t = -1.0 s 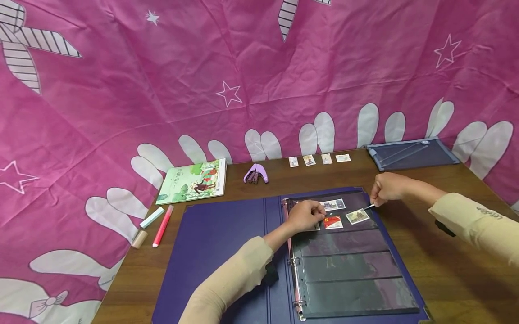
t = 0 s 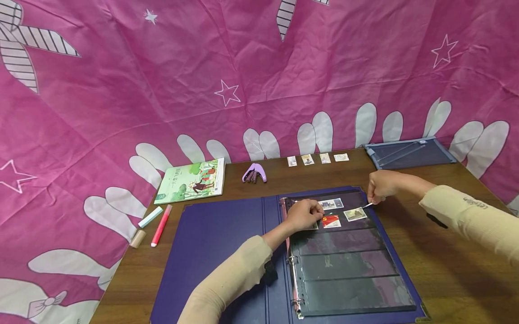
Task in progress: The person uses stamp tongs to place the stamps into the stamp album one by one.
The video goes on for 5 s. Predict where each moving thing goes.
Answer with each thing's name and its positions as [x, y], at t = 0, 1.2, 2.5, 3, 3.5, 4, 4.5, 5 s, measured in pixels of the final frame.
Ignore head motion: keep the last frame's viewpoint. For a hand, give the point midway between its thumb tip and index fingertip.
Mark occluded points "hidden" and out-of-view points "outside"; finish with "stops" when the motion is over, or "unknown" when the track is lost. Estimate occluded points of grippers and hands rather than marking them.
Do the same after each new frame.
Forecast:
metal stamp tongs: [370, 204] [366, 207] [365, 202] [365, 203] [365, 205] [362, 202] [360, 200] [345, 188]
left hand: [321, 215] [320, 215] [321, 216] [320, 216] [320, 215] [320, 215] [320, 214] [315, 231]
right hand: [374, 204] [371, 204] [366, 203] [368, 204] [366, 204] [362, 199] [358, 198] [346, 188]

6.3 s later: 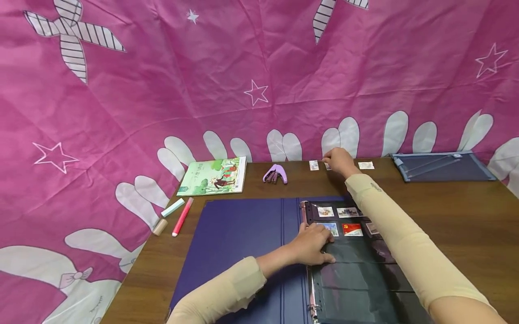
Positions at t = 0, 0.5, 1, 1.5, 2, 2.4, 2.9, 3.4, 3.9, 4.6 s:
metal stamp tongs: [323, 161] [322, 160] [323, 161] [323, 160] [322, 161] [321, 161] [333, 152] [352, 186] [353, 208] [345, 228]
white pale-patterned stamp: [314, 166] [314, 166] [314, 166] [314, 166] [313, 165] [312, 165] [321, 159] [339, 192] [338, 215] [335, 235]
left hand: [331, 252] [332, 253] [332, 252] [332, 252] [332, 251] [333, 251] [333, 251] [332, 245] [329, 242] [329, 239]
right hand: [321, 159] [320, 160] [322, 160] [322, 160] [322, 161] [322, 159] [334, 152] [355, 185] [354, 211] [347, 228]

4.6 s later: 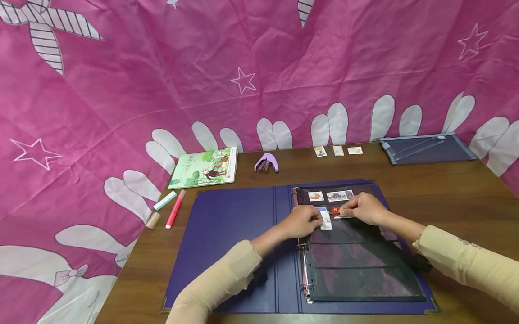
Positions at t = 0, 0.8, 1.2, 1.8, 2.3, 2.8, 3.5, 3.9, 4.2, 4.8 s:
metal stamp tongs: [335, 213] [332, 221] [331, 223] [337, 194] [333, 145] [329, 146] [327, 149] [326, 150] [328, 149] [339, 153]
white pale-patterned stamp: [325, 221] [321, 231] stops
yellowish stamp with dark figure: [320, 151] [320, 151] [320, 151] [320, 151] [320, 151] [320, 151] [320, 151] [318, 153] [320, 153] [328, 158]
right hand: [337, 213] [333, 221] [333, 223] [339, 192] [334, 145] [330, 145] [329, 149] [328, 149] [331, 148] [343, 152]

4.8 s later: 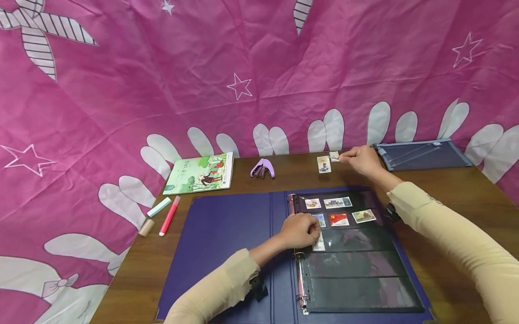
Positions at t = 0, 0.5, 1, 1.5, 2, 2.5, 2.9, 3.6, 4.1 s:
metal stamp tongs: [336, 158] [342, 195] [346, 217] [348, 222] [348, 227] stops
yellowish stamp with dark figure: [324, 165] [330, 203] [335, 225] [337, 231] [337, 235] [339, 232] [335, 233] stops
right hand: [339, 158] [345, 197] [348, 219] [350, 221] [351, 227] stops

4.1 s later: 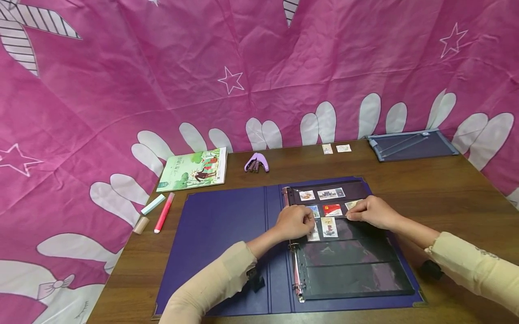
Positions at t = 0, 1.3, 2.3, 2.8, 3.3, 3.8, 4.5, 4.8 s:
metal stamp tongs: [342, 218] [341, 218] [343, 216] [340, 142] [337, 143] [335, 145] stops
right hand: [344, 218] [343, 219] [344, 215] [342, 144] [339, 144] stops

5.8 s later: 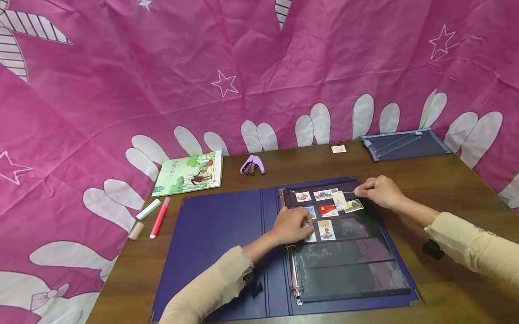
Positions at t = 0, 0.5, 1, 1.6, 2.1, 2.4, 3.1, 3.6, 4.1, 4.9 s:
metal stamp tongs: [349, 193] [354, 216] [357, 218] [352, 194] [354, 147] [349, 149] [348, 148] [363, 165] [369, 204] [373, 213]
cream portrait-format stamp: [340, 201] [344, 224] stops
white landscape-format stamp: [338, 148] [338, 148] [338, 148] [338, 148] [338, 148] [338, 148] [336, 147] [350, 170] [357, 210] [367, 223]
left hand: [309, 228] [309, 228] [309, 228] [309, 228] [308, 228] [308, 229] [308, 228] [312, 227] [325, 226] [325, 225]
right hand: [354, 192] [358, 216] [361, 219] [356, 194] [355, 146] [352, 148] [352, 145] [366, 164] [371, 203] [375, 211]

